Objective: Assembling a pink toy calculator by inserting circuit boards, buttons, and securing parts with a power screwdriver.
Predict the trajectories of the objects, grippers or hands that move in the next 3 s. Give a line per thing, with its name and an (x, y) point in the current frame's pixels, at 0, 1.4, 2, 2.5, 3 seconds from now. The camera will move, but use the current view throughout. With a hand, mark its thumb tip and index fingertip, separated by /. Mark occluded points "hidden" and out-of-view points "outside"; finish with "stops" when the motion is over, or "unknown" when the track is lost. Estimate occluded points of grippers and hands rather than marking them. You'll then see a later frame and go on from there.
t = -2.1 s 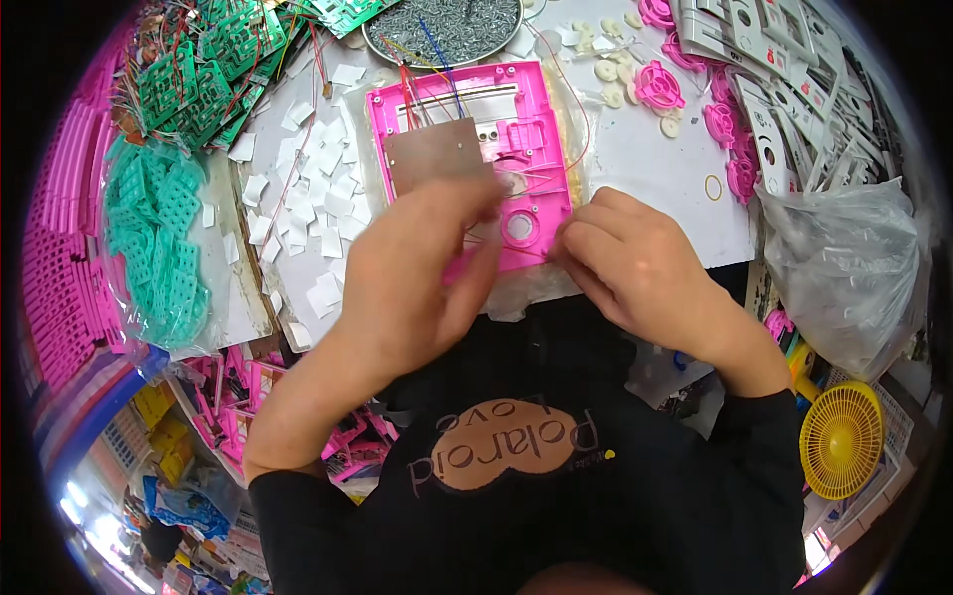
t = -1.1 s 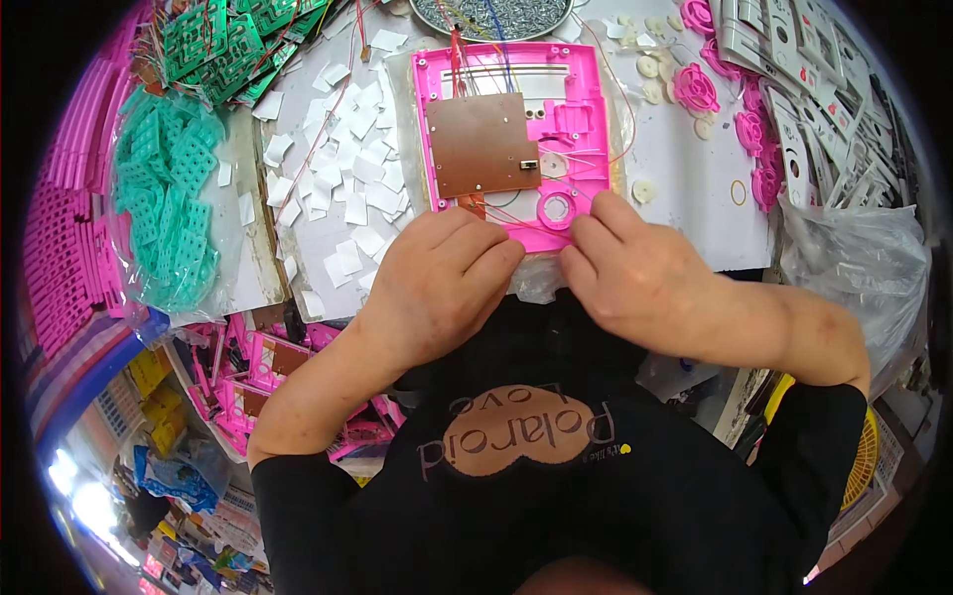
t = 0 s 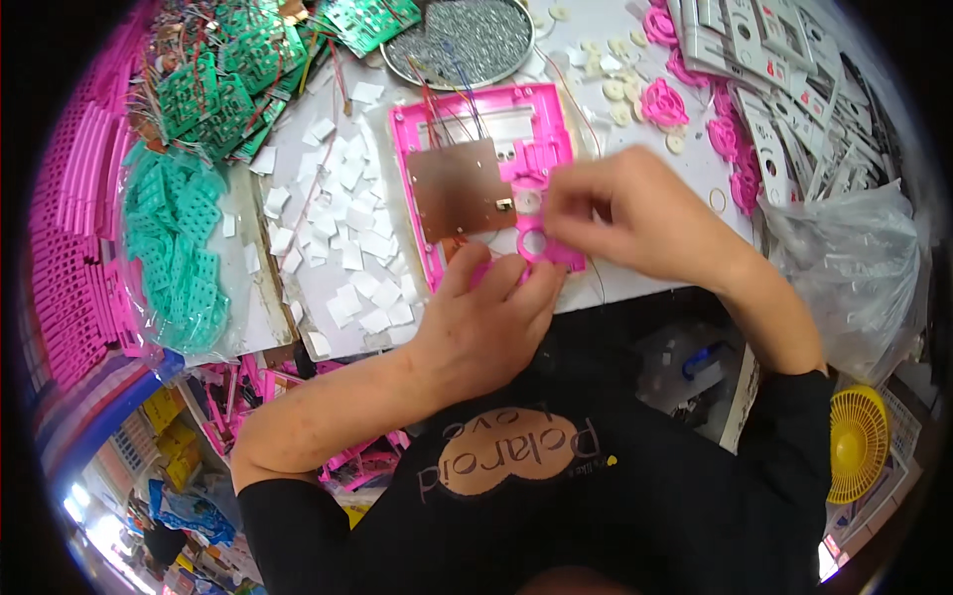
left hand: (527, 318)/(556, 276) (395, 114)/(390, 115) (443, 98)/(422, 99) (450, 91)/(431, 92) (491, 139)/(492, 126)
right hand: (554, 226)/(567, 225) (455, 68)/(425, 54) (510, 105)/(500, 87) (520, 142)/(519, 129) (542, 192)/(541, 174)

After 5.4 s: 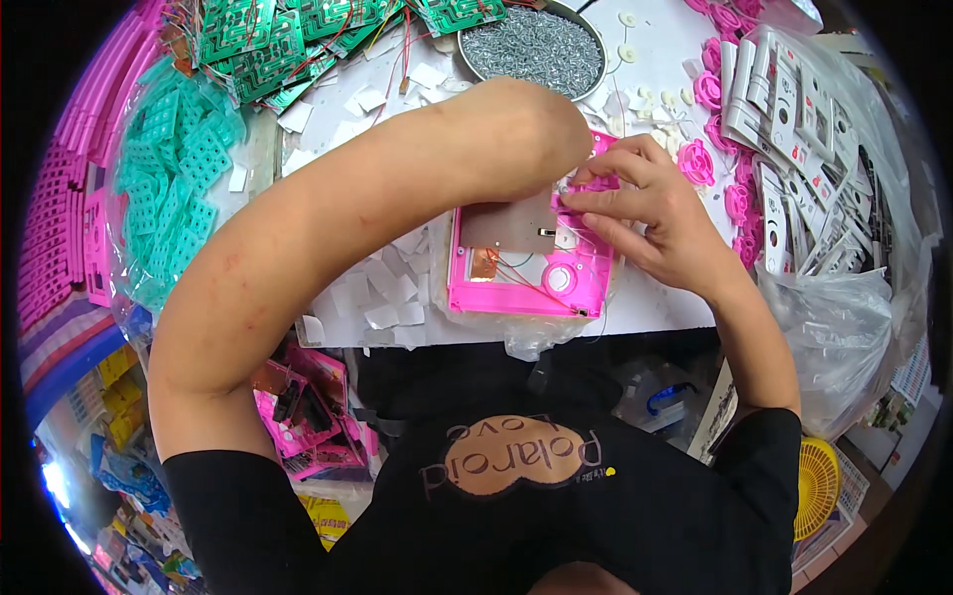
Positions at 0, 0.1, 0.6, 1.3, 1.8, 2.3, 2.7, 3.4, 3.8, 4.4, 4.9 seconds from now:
black plastic part: hidden hidden hidden hidden hidden hidden hidden hidden hidden (556, 223) (546, 178)
left hand: (545, 159)/(537, 150) (549, 162)/(544, 153) (554, 160)/(558, 151) (437, 109)/(428, 92) (537, 159)/(531, 145) (517, 161)/(516, 153) (516, 179)/(528, 168) (494, 196)/(497, 181) (492, 190)/(493, 177) (480, 173)/(483, 161) (500, 177)/(503, 164)
right hand: (592, 222)/(570, 199) (595, 228)/(572, 201) (569, 226)/(560, 183) (571, 231)/(558, 195) (570, 167)/(569, 136) (567, 177)/(561, 136) (606, 171)/(587, 117) outside outside (601, 195)/(571, 210) (585, 201)/(567, 123)

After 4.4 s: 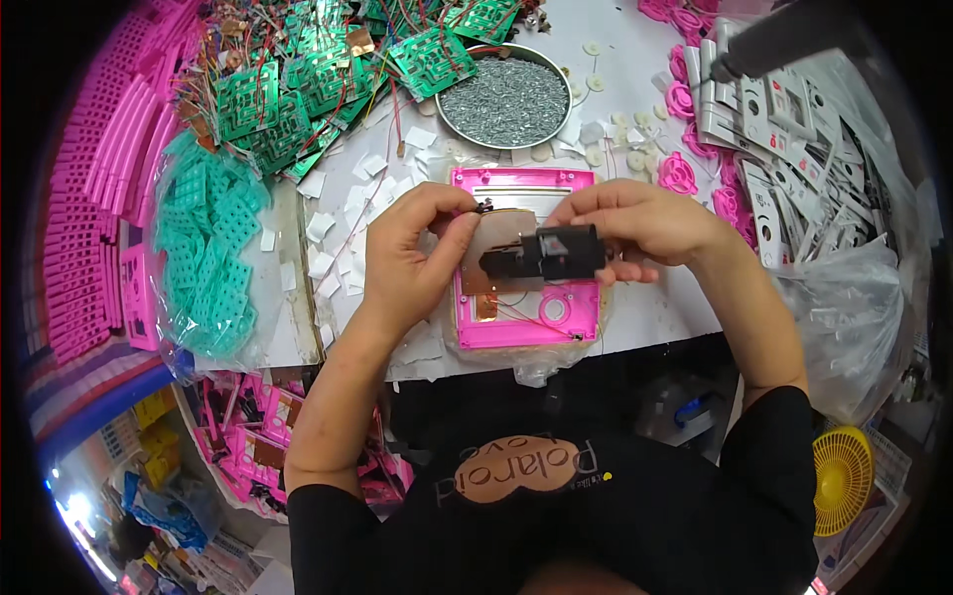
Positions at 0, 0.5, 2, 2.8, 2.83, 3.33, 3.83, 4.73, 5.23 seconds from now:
black plastic part: (543, 254) (530, 220) (522, 227) (514, 230) (513, 231) (511, 230) (512, 233) (509, 233) (515, 227)
left hand: (470, 221)/(470, 210) (486, 222)/(486, 211) (488, 195)/(483, 193) (487, 200)/(474, 198) (488, 197)/(473, 196) (490, 189)/(485, 180) (485, 196)/(485, 183) (493, 194)/(486, 185) (495, 116)/(481, 110)
right hand: (579, 223)/(556, 241) (567, 231)/(535, 165) (541, 232)/(519, 191) (540, 231)/(511, 192) (540, 229)/(511, 191) (549, 227)/(524, 192) unknown

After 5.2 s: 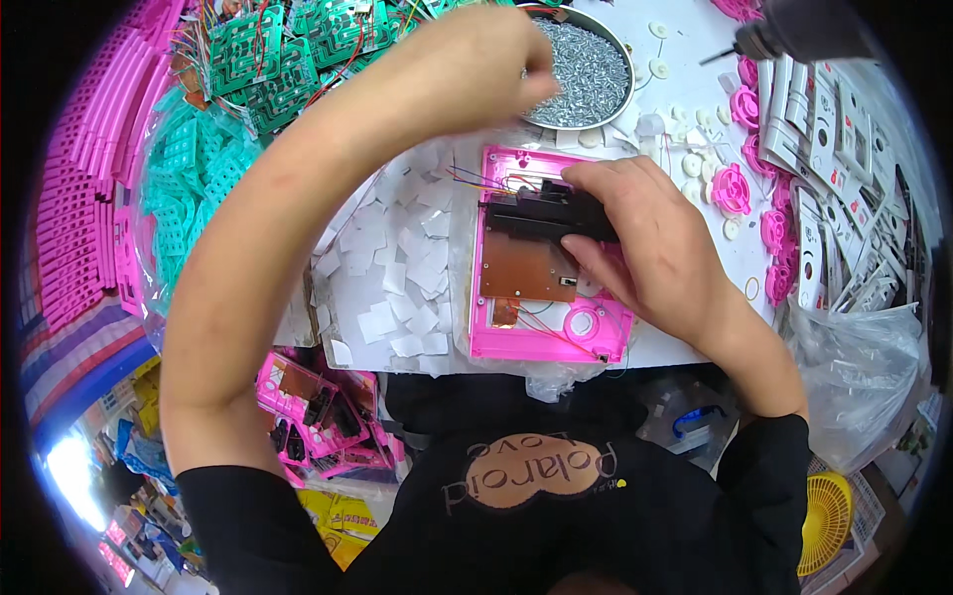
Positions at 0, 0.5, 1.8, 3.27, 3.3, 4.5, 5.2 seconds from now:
black plastic part: (548, 216) (557, 208) (562, 231) (535, 269) (535, 269) (564, 259) (572, 259)
gray power screwdriver: (812, 27) (878, 145) (850, 152) (850, 152) (850, 152) (850, 152) (819, 301)
left hand: (546, 89)/(528, 79) (567, 69)/(542, 62) (506, 262)/(514, 211) (514, 239)/(532, 227) (513, 240)/(530, 228) (509, 298)/(524, 239) (524, 299)/(525, 243)

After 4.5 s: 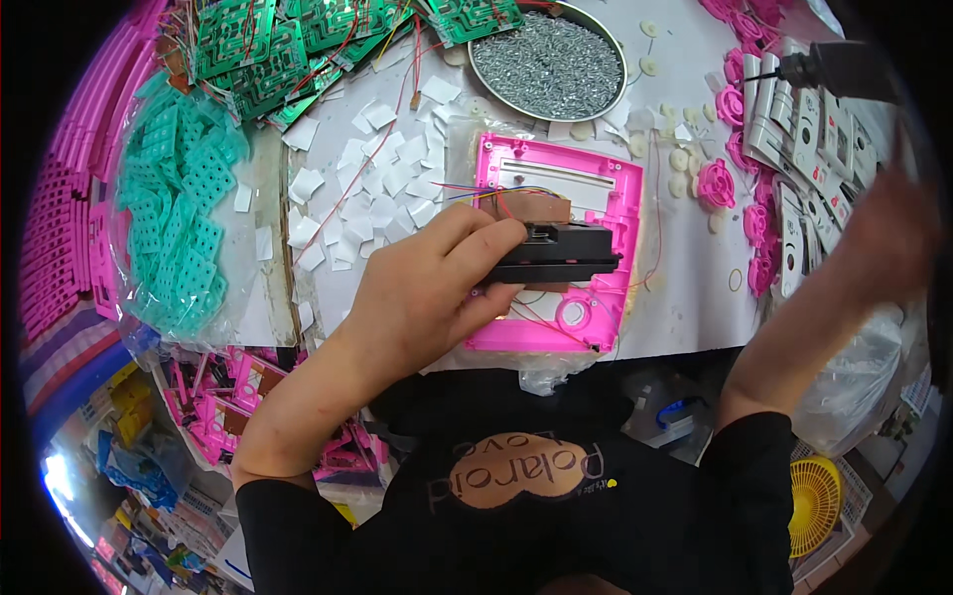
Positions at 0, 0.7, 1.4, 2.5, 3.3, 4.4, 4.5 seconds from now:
gray power screwdriver: (849, 70) (819, 282) (814, 322) (858, 258) hidden (839, 177) (818, 227)
left hand: (499, 290)/(517, 229) (515, 291)/(518, 233) stops

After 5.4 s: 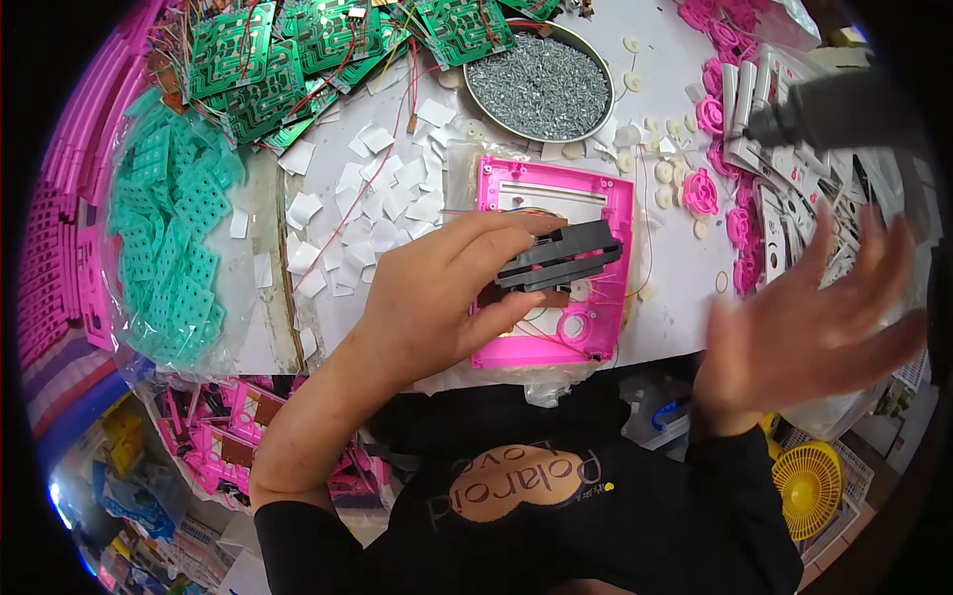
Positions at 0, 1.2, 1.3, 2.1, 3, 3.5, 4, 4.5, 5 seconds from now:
pink calculator casing with circuit board: (552, 263) (552, 263) (552, 263) (552, 263) (552, 263) (556, 270) (558, 272) (227, 494) (194, 476)
black plastic part: (555, 256) (565, 195) (576, 195) (592, 190) (592, 190) (596, 193) (601, 200) (195, 482) hidden
gray power screwdriver: (849, 112) (849, 112) (849, 112) (836, 120) (873, 276) (823, 161) (794, 88) (732, 43) hidden
round pink plastic piece: (700, 193) (700, 193) (700, 193) (700, 193) hidden hidden hidden (709, 200) (712, 230)
left hand: (529, 295)/(541, 239) (517, 234)/(524, 182) (513, 204)/(516, 162) (573, 77)/(548, 72) (589, 264)/(615, 223) (554, 214)/(578, 183) (555, 222)/(579, 178) (203, 492)/(187, 462) (192, 452)/(158, 479)
right hand: (699, 262)/(837, 198) (630, 273)/(618, 199) (659, 308)/(647, 221) (773, 90)/(768, 39) (855, 326)/(855, 249) (726, 132)/(726, 113) (747, 105)/(687, 33) (715, 186)/(710, 164) (732, 212)/(735, 211)

